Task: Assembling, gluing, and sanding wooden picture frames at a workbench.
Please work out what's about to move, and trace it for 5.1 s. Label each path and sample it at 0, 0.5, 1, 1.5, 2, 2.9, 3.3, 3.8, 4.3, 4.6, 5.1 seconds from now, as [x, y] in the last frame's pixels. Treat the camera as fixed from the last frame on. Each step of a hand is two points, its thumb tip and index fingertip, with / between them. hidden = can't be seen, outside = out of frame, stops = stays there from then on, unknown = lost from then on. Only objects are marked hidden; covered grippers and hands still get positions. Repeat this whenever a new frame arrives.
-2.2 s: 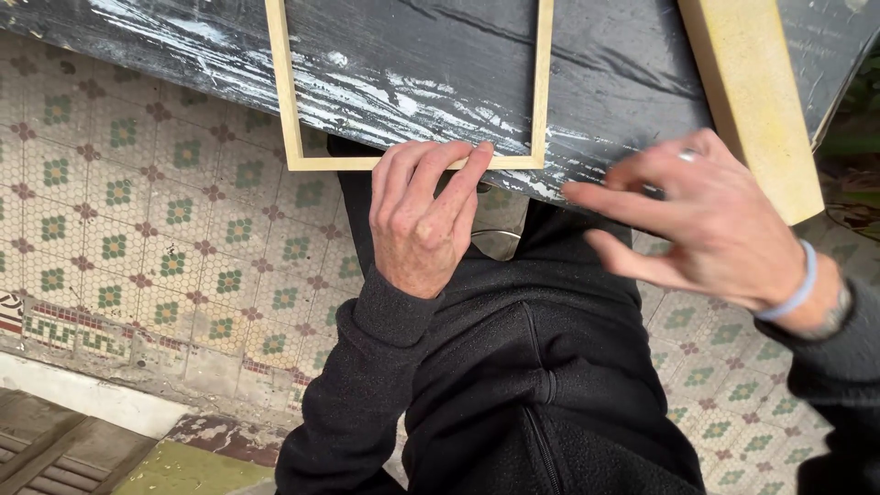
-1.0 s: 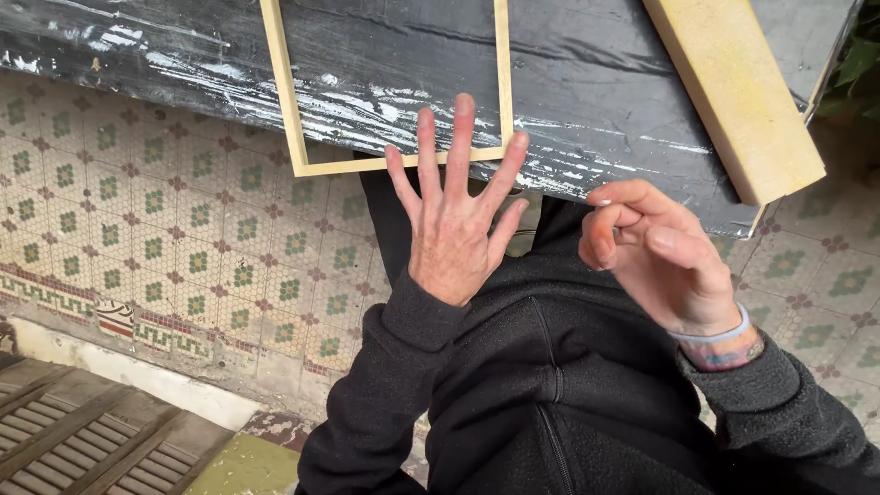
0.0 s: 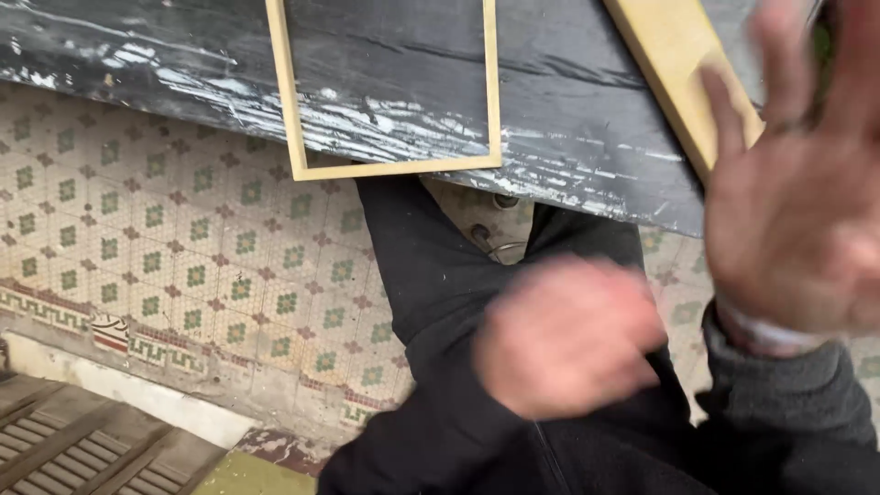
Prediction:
light wooden picture frame: [388, 66] [277, 110] [208, 300] [229, 288] [223, 288] [243, 270] [298, 244] [243, 283] [233, 290] [253, 274] [243, 280]
left hand: [655, 368]/[658, 320] [416, 250]/[411, 224] [453, 287]/[422, 291] [463, 284]/[427, 288] [468, 278]/[438, 287] [475, 271]/[442, 283] [478, 294]/[431, 295] [454, 304]/[406, 315] [452, 298]/[423, 312] [466, 304]/[424, 312] [462, 308]/[417, 319]
right hand: outside [742, 207]/[581, 188] [516, 356]/[473, 232] [520, 385]/[457, 248] [599, 402]/[499, 283] [570, 375]/[577, 262] [450, 316]/[480, 123] [518, 342]/[551, 229] [489, 382]/[489, 296] [524, 372]/[507, 189] [520, 354]/[539, 219]

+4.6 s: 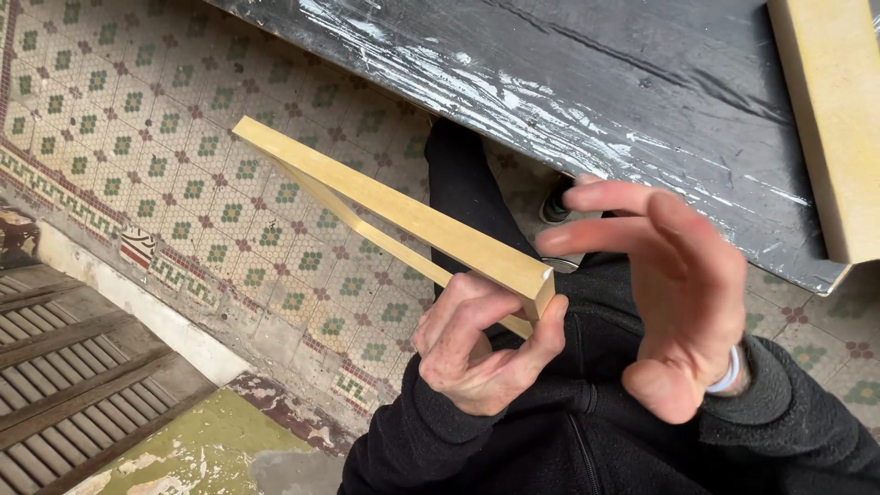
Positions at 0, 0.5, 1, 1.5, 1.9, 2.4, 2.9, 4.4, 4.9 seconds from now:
light wooden picture frame: [393, 213] [387, 216] [386, 218] [291, 251] [287, 252] [364, 234] [342, 223] [285, 296] [298, 287]
left hand: [560, 301]/[526, 297] [558, 303]/[519, 302] [551, 301]/[515, 297] [520, 252]/[496, 264] [511, 252]/[498, 257] [539, 304]/[511, 295] [524, 283]/[501, 280] [442, 273]/[417, 235] [466, 263]/[434, 217]
right hand: [645, 379]/[683, 191] [635, 361]/[698, 230] [565, 372]/[666, 255] [592, 383]/[659, 215] [619, 373]/[730, 214] [525, 286]/[602, 111] [515, 262]/[542, 114] [585, 465]/[577, 283] [640, 328]/[677, 210]

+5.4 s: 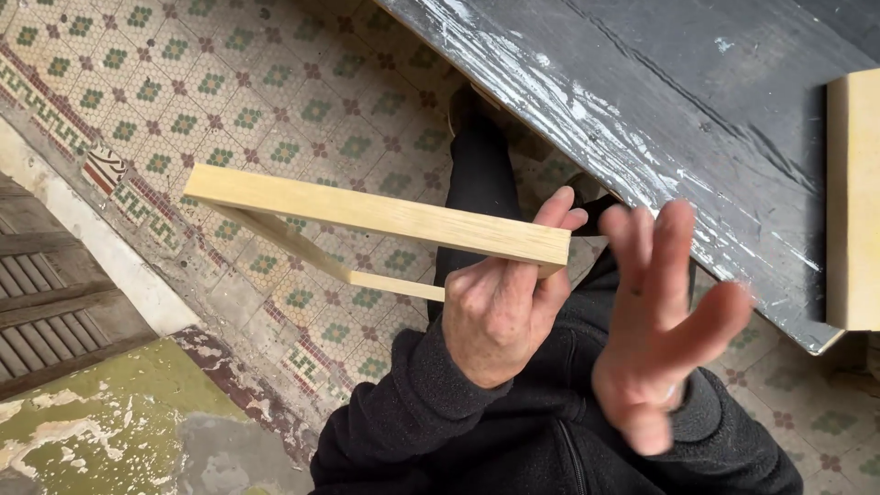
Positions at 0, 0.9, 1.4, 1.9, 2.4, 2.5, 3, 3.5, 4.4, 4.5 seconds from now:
light wooden picture frame: [378, 223] [391, 218] [393, 217] [405, 211] [410, 210] [412, 210] [413, 211] [434, 205] stops
left hand: [553, 244]/[557, 190] [563, 254]/[555, 208] [564, 258]/[554, 209] [577, 261]/[571, 217] [580, 270]/[575, 231] [581, 267]/[573, 231] [581, 268]/[576, 234] [587, 278]/[582, 248] [578, 278]/[579, 240] [578, 279]/[575, 242]
right hand: [684, 298]/[746, 239] [744, 389]/[721, 202] [624, 425]/[681, 257] [694, 383]/[708, 204] [720, 469]/[712, 272] [709, 427]/[745, 258] [678, 421]/[737, 267] [682, 385]/[711, 229] [642, 439]/[625, 277] [626, 419]/[653, 275]

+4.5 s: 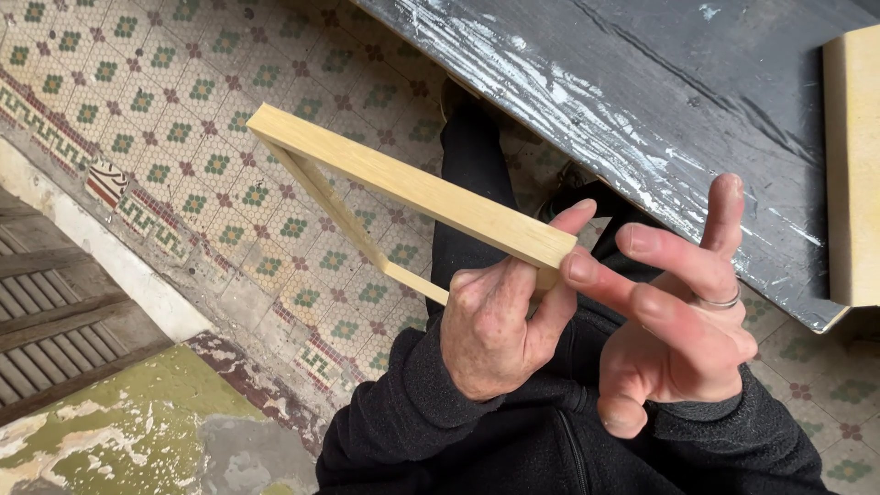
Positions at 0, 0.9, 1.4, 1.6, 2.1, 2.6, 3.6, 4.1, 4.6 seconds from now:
light wooden picture frame: [410, 201] [399, 207] [437, 193] [428, 195] [450, 185] [436, 194] [273, 223] [259, 236] [220, 275]
left hand: [567, 267]/[561, 229] [572, 267]/[574, 238] [583, 282]/[594, 237] [584, 280]/[579, 256] [579, 278]/[592, 233] [567, 285]/[586, 252] [487, 241]/[497, 220] [509, 250]/[495, 220] [516, 245]/[501, 226]
right hand: [619, 414]/[640, 263] [646, 300]/[793, 170] [631, 405]/[793, 356] [697, 416]/outside [631, 365]/[775, 285] [593, 206]/[719, 49] [645, 343]/[643, 222] [556, 419]/[586, 342] [680, 377]/[711, 189]

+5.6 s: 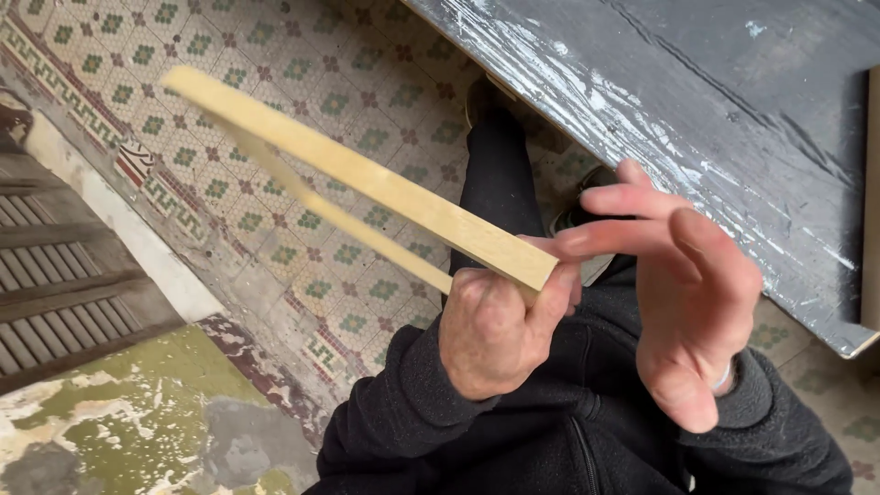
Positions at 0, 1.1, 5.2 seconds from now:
light wooden picture frame: [364, 186] [352, 188] [319, 209]
left hand: [575, 265]/[570, 264] [527, 260]/[543, 239] [581, 247]/[569, 220]
right hand: [715, 415]/[702, 200] outside unknown

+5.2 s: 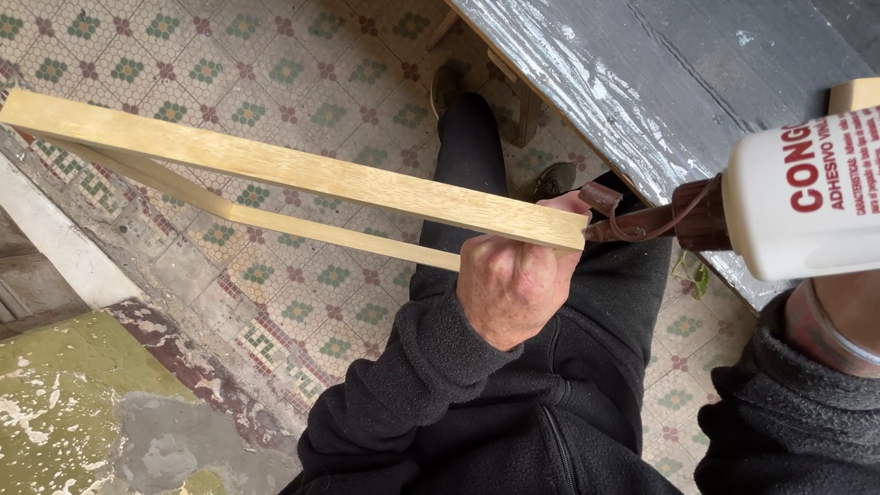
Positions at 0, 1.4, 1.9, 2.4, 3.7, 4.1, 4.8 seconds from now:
light wooden picture frame: [296, 182] [339, 121] [415, 107] [370, 129] [366, 182] [383, 176] [379, 178]
left hand: [573, 233]/[566, 205] [502, 235]/[499, 221] [471, 228]/[494, 213] [464, 226]/[491, 205] [537, 246]/[533, 205] [536, 272]/[540, 217] [552, 284]/[551, 234]

